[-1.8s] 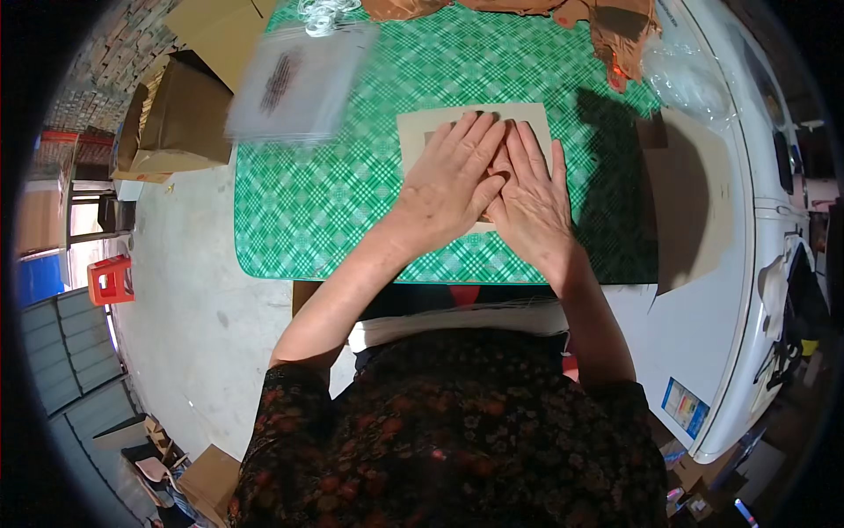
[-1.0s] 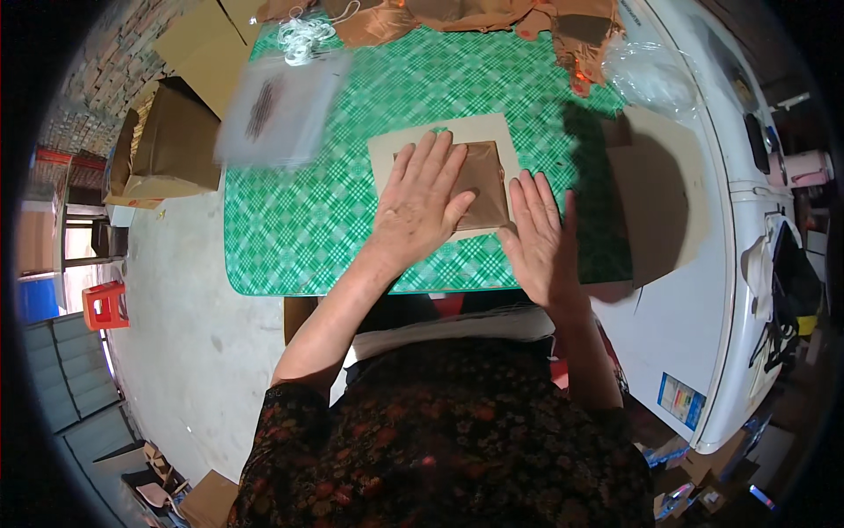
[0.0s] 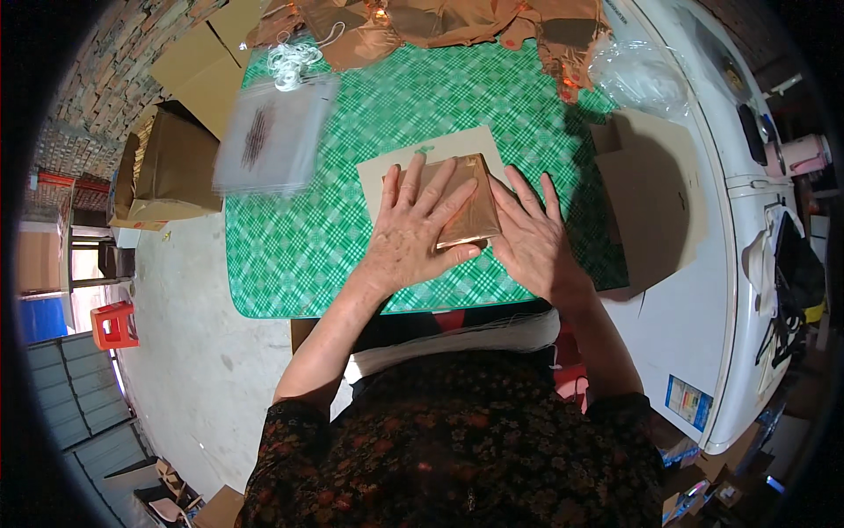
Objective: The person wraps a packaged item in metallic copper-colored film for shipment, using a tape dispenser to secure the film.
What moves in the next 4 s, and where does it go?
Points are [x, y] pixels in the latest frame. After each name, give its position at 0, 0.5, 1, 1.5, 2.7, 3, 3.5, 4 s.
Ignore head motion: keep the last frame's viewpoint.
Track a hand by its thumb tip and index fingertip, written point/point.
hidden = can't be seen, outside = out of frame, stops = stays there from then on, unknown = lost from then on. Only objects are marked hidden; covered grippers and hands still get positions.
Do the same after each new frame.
right hand: [502, 234]/[493, 193] [493, 238]/[484, 195] [490, 246]/[488, 215] [499, 235]/[493, 190] [481, 248]/[483, 190] [488, 260]/[482, 216] [504, 266]/[502, 244] [450, 225]/[465, 159]

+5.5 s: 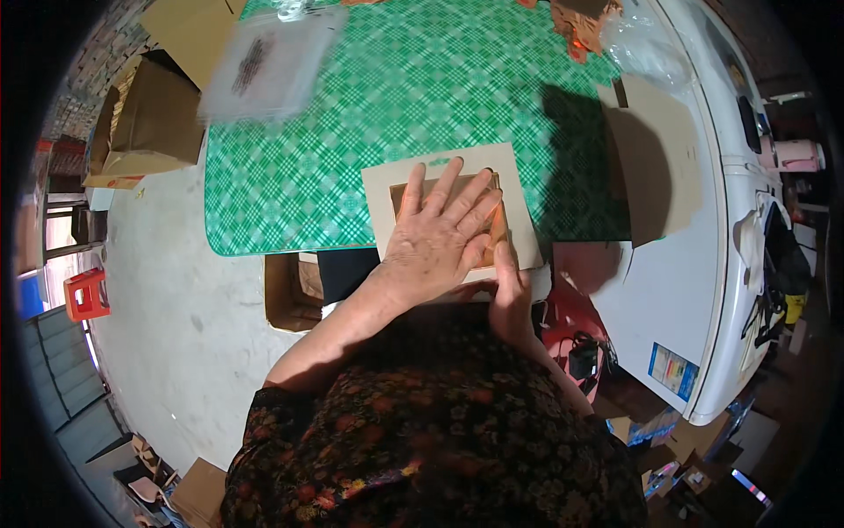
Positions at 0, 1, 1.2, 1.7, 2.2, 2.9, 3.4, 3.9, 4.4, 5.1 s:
folded copper foil balloon: [451, 223] [462, 229] [467, 235] [478, 235] [473, 234] [507, 228] [471, 235] [479, 226] [478, 241] [472, 223]
beige cardboard backing card: [450, 222] [458, 224] [461, 229] [474, 228] [470, 225] [502, 220] [468, 231] [477, 221] [473, 238] [469, 215]
clear plastic bag with printed warning: hidden hidden hidden [262, 69] [272, 71] [361, 95] [407, 142] [380, 147] [390, 147] [383, 138]
left hand: [482, 239]/[497, 192] [500, 239]/[502, 192] [505, 242]/[502, 193] [290, 79]/[273, 69] [285, 76]/[280, 81] [362, 124]/[351, 122] [403, 174]/[395, 173] [423, 219]/[400, 183] [408, 194]/[402, 159] [422, 202]/[409, 157]
right hand: [506, 240]/[491, 218] [465, 265]/[469, 226] [489, 256]/[483, 218] [489, 256]/[485, 242] [489, 256]/[493, 227] [521, 254]/[517, 234] [485, 271]/[482, 248] [497, 253]/[494, 235] [508, 252]/[488, 247] [497, 232]/[485, 200]

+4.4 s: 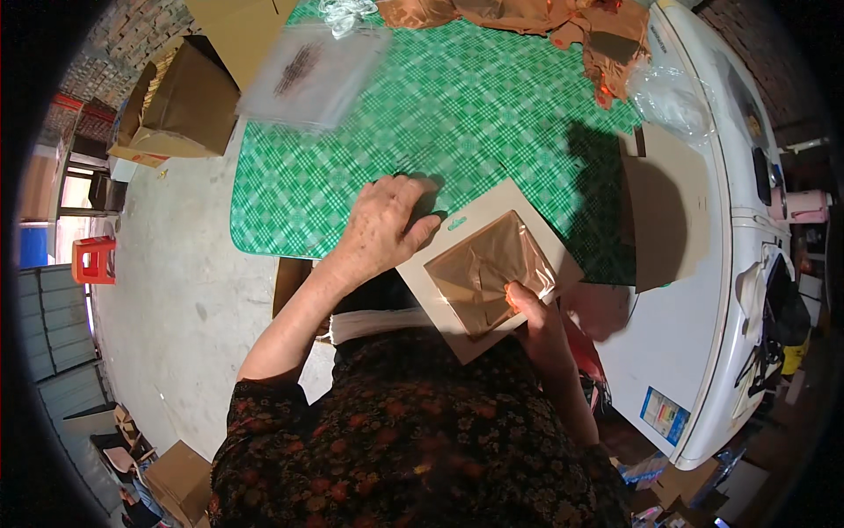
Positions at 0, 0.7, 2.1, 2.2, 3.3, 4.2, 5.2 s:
folded copper foil balloon: [491, 273] [488, 256] [475, 247] [475, 247] [449, 271] [445, 302] [451, 283]
beige cardboard backing card: [487, 269] [486, 248] [476, 239] [476, 239] [449, 264] [444, 294] [450, 270]
clear plastic bag with printed warning: [419, 174] [415, 164] [441, 168] [442, 168] [446, 216] [444, 257] [450, 247]
left hand: [431, 221]/[430, 187] [444, 230]/[436, 186] [450, 235]/[458, 213] [447, 233]/[454, 210] [394, 296]/[397, 275] [376, 331]/[392, 293] [391, 317]/[398, 297]
right hand: [518, 286]/[499, 279] [510, 267]/[502, 235] [483, 268]/[495, 229] [484, 268]/[495, 230] [492, 332]/[482, 314] [505, 312]/[497, 305] [510, 308]/[512, 321]

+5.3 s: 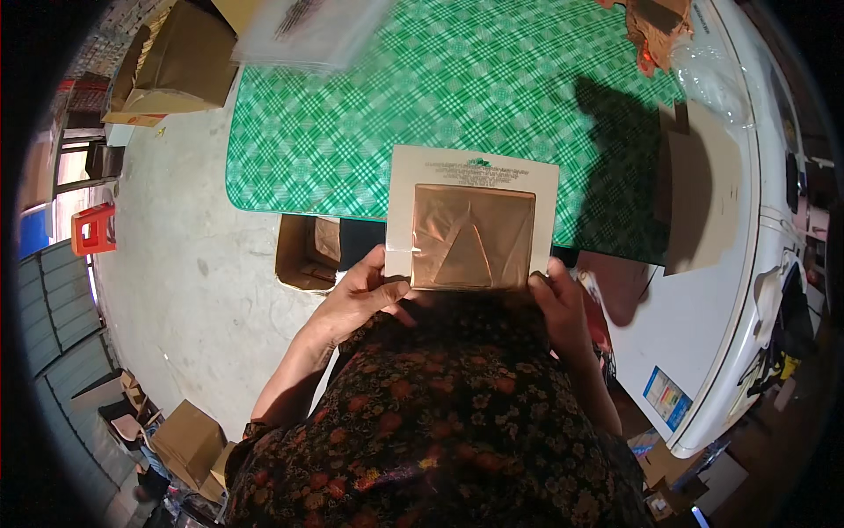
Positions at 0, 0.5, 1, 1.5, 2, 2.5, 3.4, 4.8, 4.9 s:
folded copper foil balloon: [473, 238] [469, 237] [471, 219] [475, 198] [477, 186] [473, 180] [459, 150] [489, 162] [491, 162]
beige cardboard backing card: [472, 220] [468, 220] [469, 203] [473, 183] [472, 176] [470, 176] [461, 153] [482, 167] [484, 167]
clear plastic bag with printed warning: [472, 202] [469, 200] [470, 201] [473, 187] [473, 180] [471, 180] [457, 155] [481, 171] [483, 171]
left hand: [408, 277]/[414, 248] [408, 279]/[415, 250] [404, 257]/[414, 264] [416, 240]/[425, 234] [418, 236]/[427, 231] [419, 242]/[427, 237] [405, 240]/[410, 243] [429, 230]/[447, 248] [430, 231]/[448, 248]
right hand: [532, 278]/[527, 277] [527, 285]/[519, 261] [536, 266]/[527, 285] [523, 259]/[553, 238] [471, 226]/[487, 196] [467, 232]/[468, 206] [582, 169]/[580, 143] [574, 281]/[574, 258] [569, 283]/[571, 261]

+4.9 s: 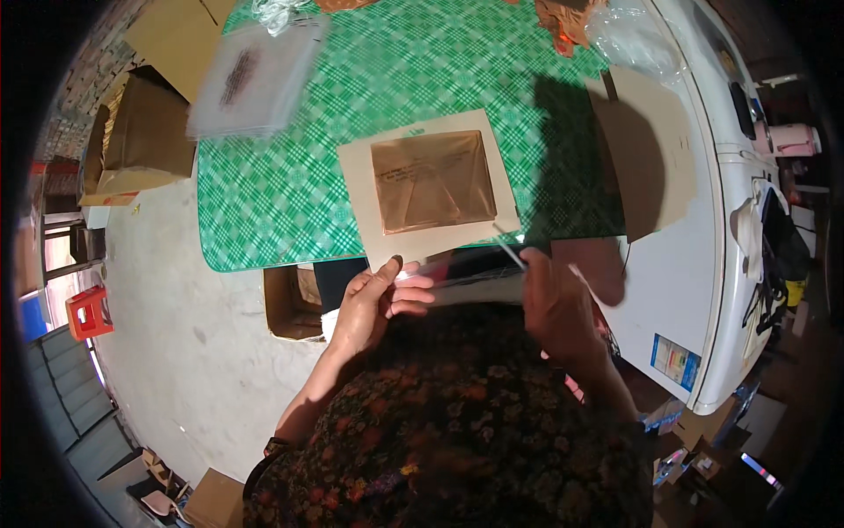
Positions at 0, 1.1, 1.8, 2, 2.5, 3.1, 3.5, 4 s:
folded copper foil balloon: [434, 181] [451, 199] [456, 198] [453, 203] [454, 202] [449, 211] [449, 213] [439, 217]
beige cardboard backing card: [429, 187] [445, 206] [451, 208] [448, 211] [449, 210] [448, 209] [449, 211] [437, 215]
clear plastic bag with printed warning: [429, 191] [445, 210] [451, 211] [448, 215] [449, 213] [449, 211] [449, 214] [437, 219]
left hand: [390, 258]/[413, 270] [400, 272]/[422, 276] [407, 276]/[429, 277] [409, 284]/[426, 279] [410, 283]/[427, 276] [407, 280]/[426, 277] [405, 282]/[425, 278] [389, 283]/[411, 288]
right hand: [535, 276]/[532, 255] [492, 296]/[483, 285] [459, 285]/[456, 248] [468, 268]/[457, 239] [474, 258]/[463, 232] [480, 256]/[470, 232] [477, 257]/[471, 238] [539, 280]/[545, 256]

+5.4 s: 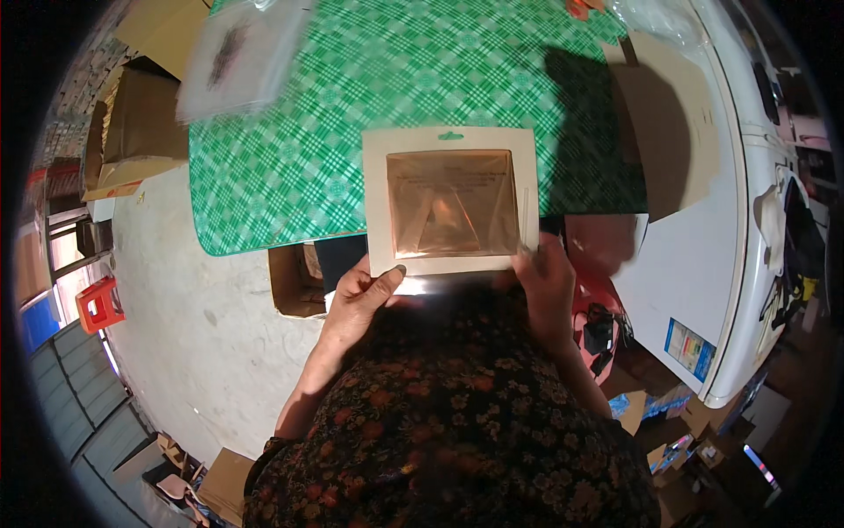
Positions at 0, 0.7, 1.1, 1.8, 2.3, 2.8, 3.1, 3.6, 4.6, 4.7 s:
folded copper foil balloon: [452, 203] [448, 205] [438, 186] [436, 125] [436, 124] [439, 121] [439, 122] [446, 118] stops
beige cardboard backing card: [451, 201] [448, 200] [439, 178] [435, 120] [436, 118] [439, 116] stops
clear plastic bag with printed warning: [451, 205] [448, 204] [438, 186] [436, 127] [436, 125] [439, 123] [439, 124] [445, 121] stops
left hand: [398, 272]/[407, 257] [396, 274]/[404, 266] [380, 252]/[405, 282] [401, 206]/[394, 158] [428, 175]/[456, 142] [457, 162]/[480, 123] [454, 143]/[477, 110] [400, 79]/[417, 45] [403, 76]/[417, 48] [405, 83]/[418, 52]
right hand: [517, 253]/[519, 238] [515, 270]/[506, 257] [512, 243]/[509, 248] [476, 234]/[467, 205] [444, 244]/[439, 211] [434, 243]/[439, 210] [430, 242]/[438, 208] [428, 243]/[441, 203] [413, 242]/[425, 180] [412, 240]/[424, 178]

